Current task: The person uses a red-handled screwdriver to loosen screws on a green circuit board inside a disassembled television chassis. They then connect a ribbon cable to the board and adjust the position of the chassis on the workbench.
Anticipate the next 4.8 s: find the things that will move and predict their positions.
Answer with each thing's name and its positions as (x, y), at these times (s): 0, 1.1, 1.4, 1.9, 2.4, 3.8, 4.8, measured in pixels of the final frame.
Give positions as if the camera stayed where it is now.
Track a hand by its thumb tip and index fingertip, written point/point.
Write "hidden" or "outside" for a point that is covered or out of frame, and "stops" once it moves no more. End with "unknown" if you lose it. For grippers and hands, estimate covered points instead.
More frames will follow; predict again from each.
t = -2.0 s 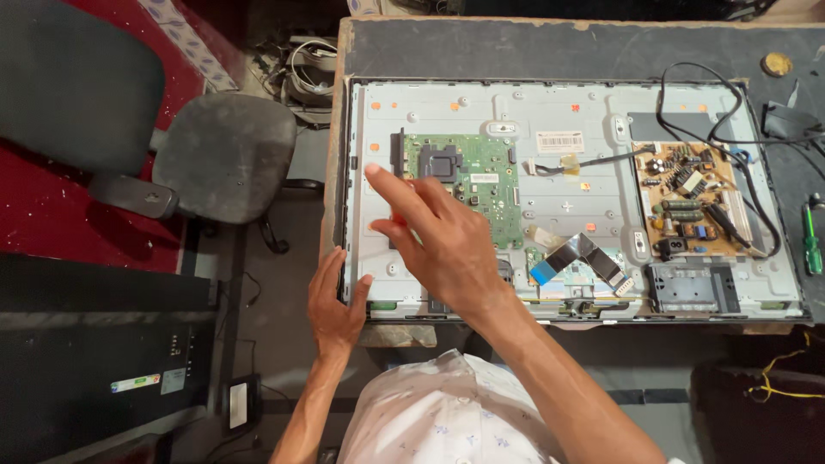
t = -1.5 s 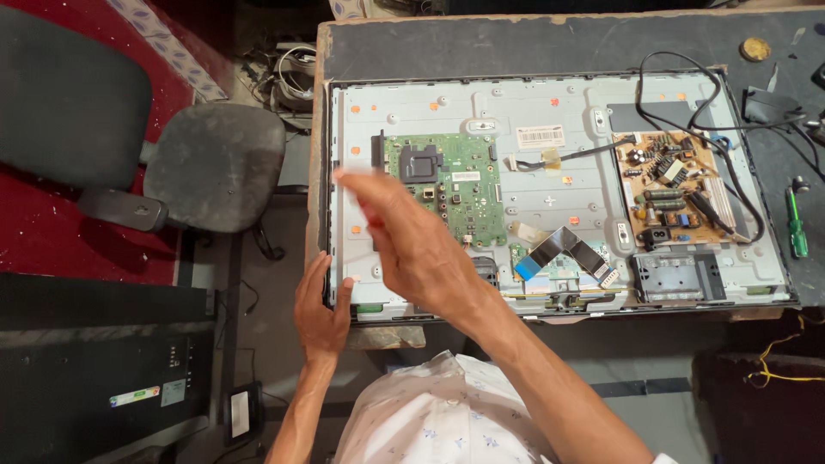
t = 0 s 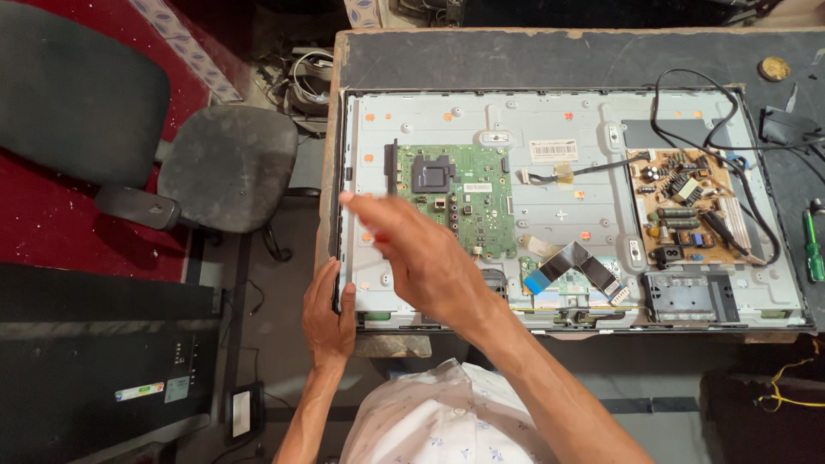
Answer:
red-handled screwdriver: (382, 240) (384, 220) (373, 234) (606, 186) (749, 258) (636, 212) (629, 219)
small screw: hidden hidden hidden hidden hidden (484, 217) (521, 219)
left hand: (351, 286)/(337, 265) (346, 283)/(335, 263) (346, 283)/(335, 262) (430, 260)/(428, 235) (523, 217)/(524, 222) (474, 217)/(481, 214) (457, 224)/(462, 196)
right hand: (370, 241)/(354, 188) (377, 236)/(353, 174) (369, 235)/(343, 191) (587, 184)/(684, 148) (732, 261)/outside (641, 222)/(757, 205) (621, 220)/(725, 192)

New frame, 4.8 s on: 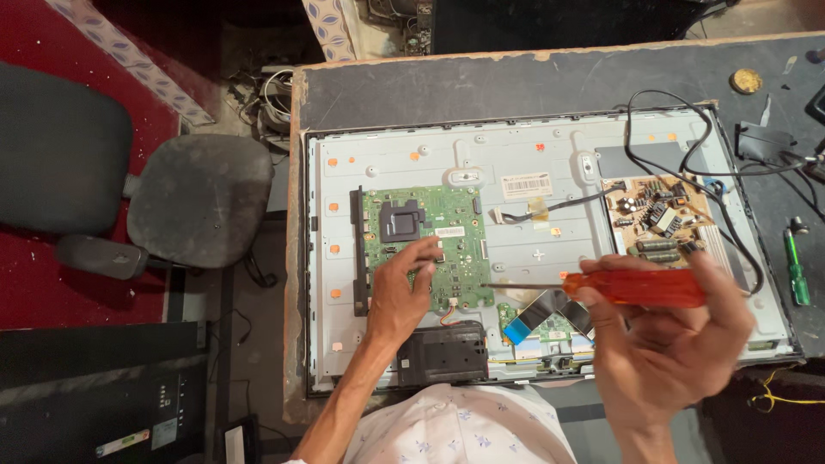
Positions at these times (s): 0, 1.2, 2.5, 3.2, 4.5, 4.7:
red-handled screwdriver: (598, 286) (527, 190) (500, 172) (485, 176) (491, 181) (494, 183)
small screw: (487, 285) (460, 226) hidden hidden hidden hidden
left hand: (432, 269)/(435, 239) (419, 275)/(429, 243) (494, 210)/(495, 198) (474, 227)/(477, 214) (467, 229)/(479, 194) (468, 227)/(478, 198)
right hand: (591, 282)/(694, 266) (518, 189)/(572, 146) (475, 172)/(498, 101) (474, 178)/(477, 112) (480, 188)/(488, 124) (477, 189)/(492, 126)

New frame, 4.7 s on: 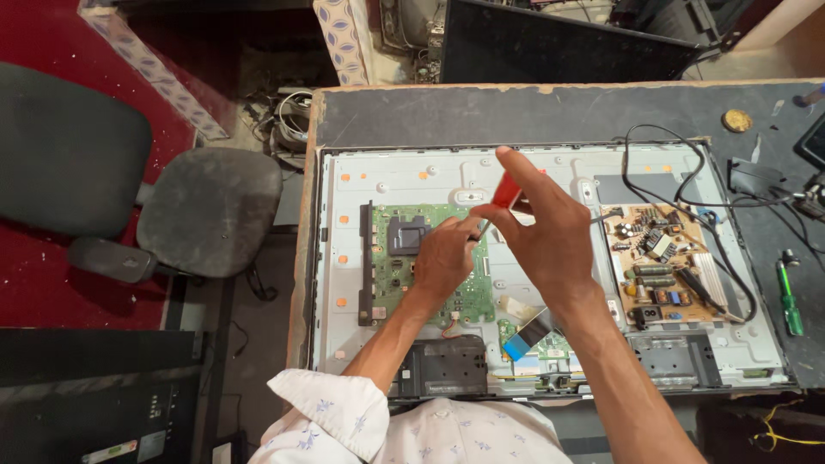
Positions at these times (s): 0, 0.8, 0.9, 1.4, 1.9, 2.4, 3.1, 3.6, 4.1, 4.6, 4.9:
right hand: (484, 208)/(501, 150) (488, 208)/(503, 157) (496, 206)/(506, 156) (495, 207)/(510, 153) (488, 205)/(505, 154) (499, 200)/(511, 145) (494, 193)/(514, 144) (487, 201)/(501, 141) (492, 203)/(506, 147) (484, 202)/(501, 146) (486, 200)/(503, 145)

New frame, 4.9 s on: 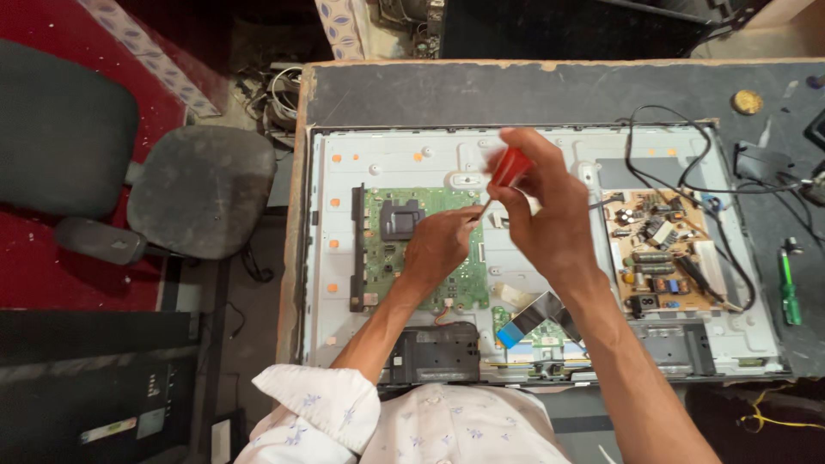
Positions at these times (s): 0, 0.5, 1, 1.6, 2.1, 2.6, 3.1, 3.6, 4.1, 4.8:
red-handled screwdriver: (500, 183) (494, 182) (499, 184) (502, 184) (498, 189) (494, 186) (493, 188) (528, 196) outside (801, 272)
left hand: (474, 225)/(483, 208) (479, 222)/(484, 207) (477, 223)/(484, 210) (477, 223)/(485, 208) (469, 222)/(485, 202) (467, 224)/(483, 205) (466, 223)/(485, 204) (457, 225)/(475, 177) (441, 306)/(444, 290) (438, 311)/(445, 301)
right hand: (487, 185)/(507, 126) (484, 190)/(502, 124) (492, 184)/(508, 128) (491, 191)/(508, 131) (490, 191)/(493, 141) (483, 193)/(498, 134) (485, 186)/(498, 129) (508, 190)/(546, 135) outside (785, 304)/(786, 297)

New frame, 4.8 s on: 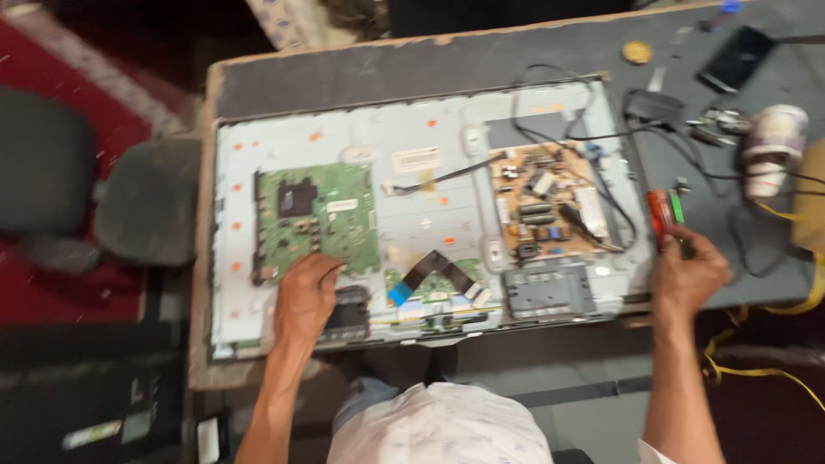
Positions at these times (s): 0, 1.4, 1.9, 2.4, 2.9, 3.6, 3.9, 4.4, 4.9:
red-handled screwdriver: (657, 202) (632, 192) stops
right hand: (675, 241)/(675, 234) (345, 274)/(348, 271) (344, 275)/(345, 269) (344, 275)/(345, 274) (347, 277)/(351, 273) (347, 276)/(352, 273) (345, 277)/(344, 260) (351, 278)/(342, 268) (376, 274)/(358, 258)

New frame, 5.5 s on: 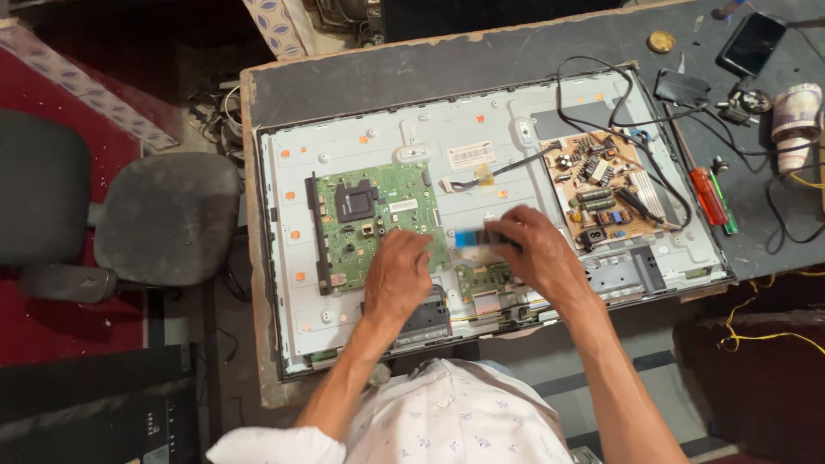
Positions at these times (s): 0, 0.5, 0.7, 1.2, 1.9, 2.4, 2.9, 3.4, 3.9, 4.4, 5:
black ribbon cable with blue tip: (491, 237) (498, 214) (499, 212) (489, 208) (485, 205) (483, 206) (483, 205) (472, 207) stops
left hand: (427, 254)/(431, 239) (439, 221)/(448, 219) (440, 226)/(443, 222) (439, 228)/(444, 214) (438, 225)/(441, 213) (437, 226)/(443, 220) (432, 223)/(443, 221) (431, 225)/(443, 219) (426, 226)/(444, 219) stops
right hand: (497, 252)/(489, 227) (489, 235)/(486, 210) (491, 233)/(488, 211) (484, 229)/(478, 207) (480, 227)/(476, 205) (479, 227)/(473, 204) (476, 228)/(470, 203) (459, 219)/(460, 201) (455, 215)/(460, 200) stops

